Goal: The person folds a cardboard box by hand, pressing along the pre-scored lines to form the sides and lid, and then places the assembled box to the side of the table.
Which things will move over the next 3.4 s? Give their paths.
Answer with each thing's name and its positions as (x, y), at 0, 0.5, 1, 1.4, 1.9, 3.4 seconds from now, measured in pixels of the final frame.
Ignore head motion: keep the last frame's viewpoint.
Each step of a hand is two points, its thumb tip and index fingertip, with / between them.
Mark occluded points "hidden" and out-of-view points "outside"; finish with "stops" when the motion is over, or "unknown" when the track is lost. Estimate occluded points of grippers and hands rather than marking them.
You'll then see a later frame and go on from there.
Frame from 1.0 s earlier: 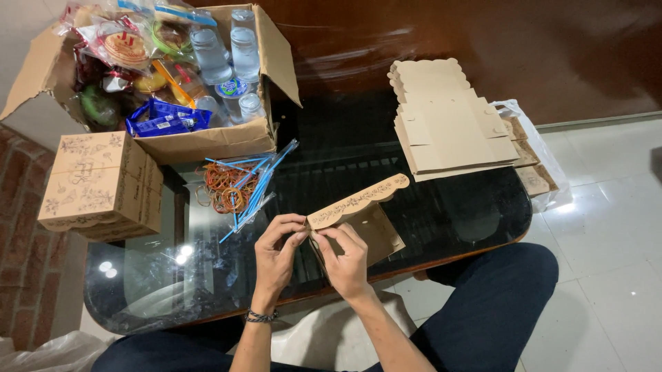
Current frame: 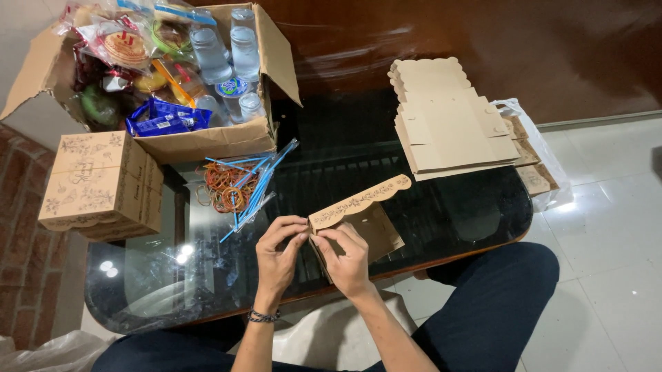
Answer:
brown cardboard box with scalloped floral lid flap: (359, 227) (361, 230) (364, 233) (362, 227) (351, 242) (342, 233)
left hand: (307, 231)/(309, 227) (306, 231)/(312, 226) (309, 235)/(317, 224) (318, 231)/(314, 209) (296, 230)/(291, 208) (330, 251)/(303, 246)
right hand: (314, 233)/(318, 236) (318, 232)/(318, 229) (321, 229)/(317, 226) (326, 229)/(322, 231) (311, 234)/(313, 235) (381, 211)/(379, 208)

